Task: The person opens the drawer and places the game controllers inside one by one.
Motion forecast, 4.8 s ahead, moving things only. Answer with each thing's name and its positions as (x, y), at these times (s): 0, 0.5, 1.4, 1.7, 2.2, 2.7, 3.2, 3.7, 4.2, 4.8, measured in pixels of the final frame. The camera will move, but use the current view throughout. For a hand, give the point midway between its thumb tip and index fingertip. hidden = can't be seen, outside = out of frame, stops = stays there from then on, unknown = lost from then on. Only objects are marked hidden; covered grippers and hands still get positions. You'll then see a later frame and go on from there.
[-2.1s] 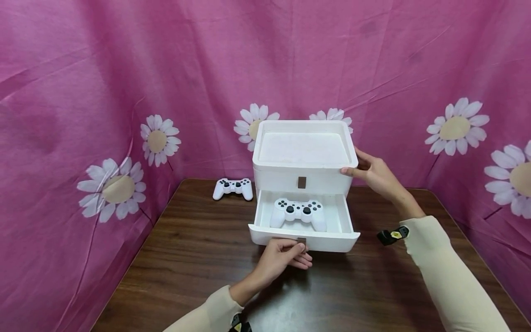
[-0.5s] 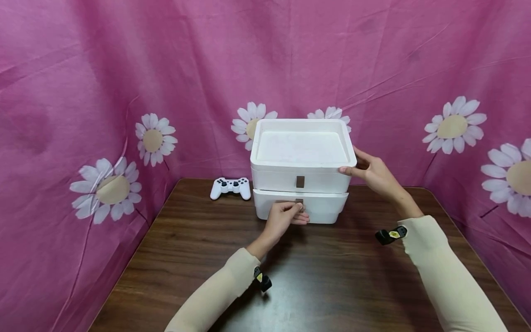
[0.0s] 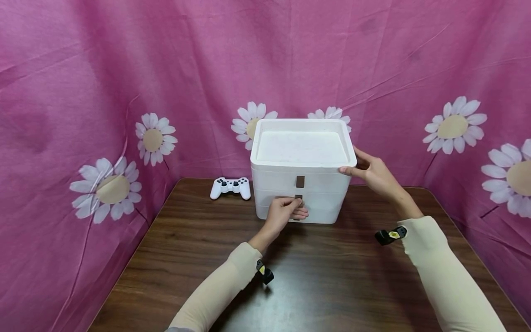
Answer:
white plastic drawer with brown tab: (310, 217) (310, 217) (310, 217) (301, 215) (301, 215) (300, 220) (300, 228) (300, 235) (300, 240) (299, 239)
left hand: (309, 203) (308, 210) (306, 222) (310, 218) (310, 220) (310, 228) (310, 240) (311, 253) (312, 262) (309, 264)

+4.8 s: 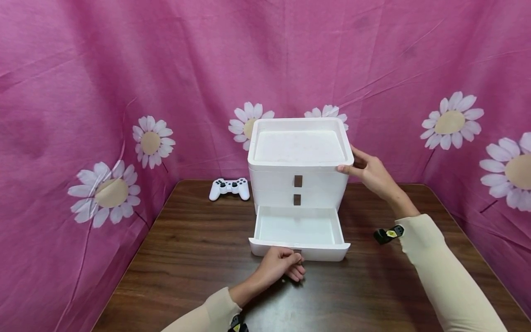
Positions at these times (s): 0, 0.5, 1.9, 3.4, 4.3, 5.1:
left hand: (309, 263) (283, 241) (232, 168) (237, 190) (237, 195) (230, 190)

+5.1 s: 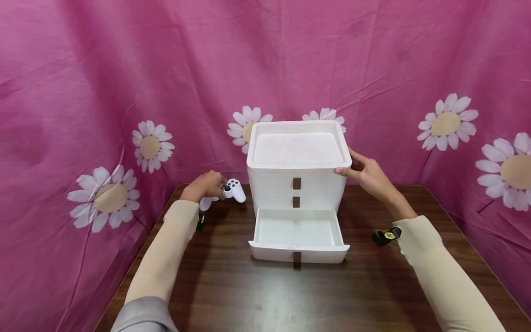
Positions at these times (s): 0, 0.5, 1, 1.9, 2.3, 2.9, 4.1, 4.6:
white game controller: (226, 189) (224, 187) (228, 191) (259, 198) (279, 200) (295, 215) (299, 227) (299, 227)
left hand: (229, 193) (228, 192) (230, 196) (263, 205) (282, 207) (300, 218) (303, 233) (302, 233)

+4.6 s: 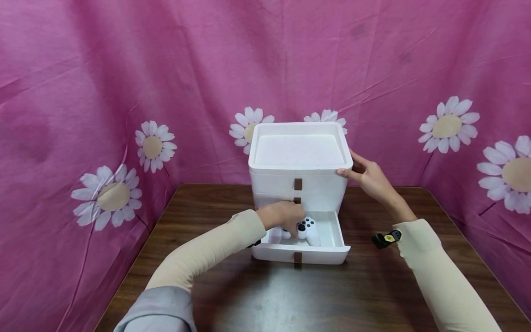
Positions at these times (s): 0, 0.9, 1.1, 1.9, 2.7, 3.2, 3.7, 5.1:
white plastic drawer with brown tab: (300, 244) (300, 244) (300, 244) (300, 244) (300, 244) (299, 244) (297, 240) (298, 216)
left hand: (303, 234) (306, 230) (301, 234) (298, 265) (304, 271) (311, 267) (309, 257) (307, 219)

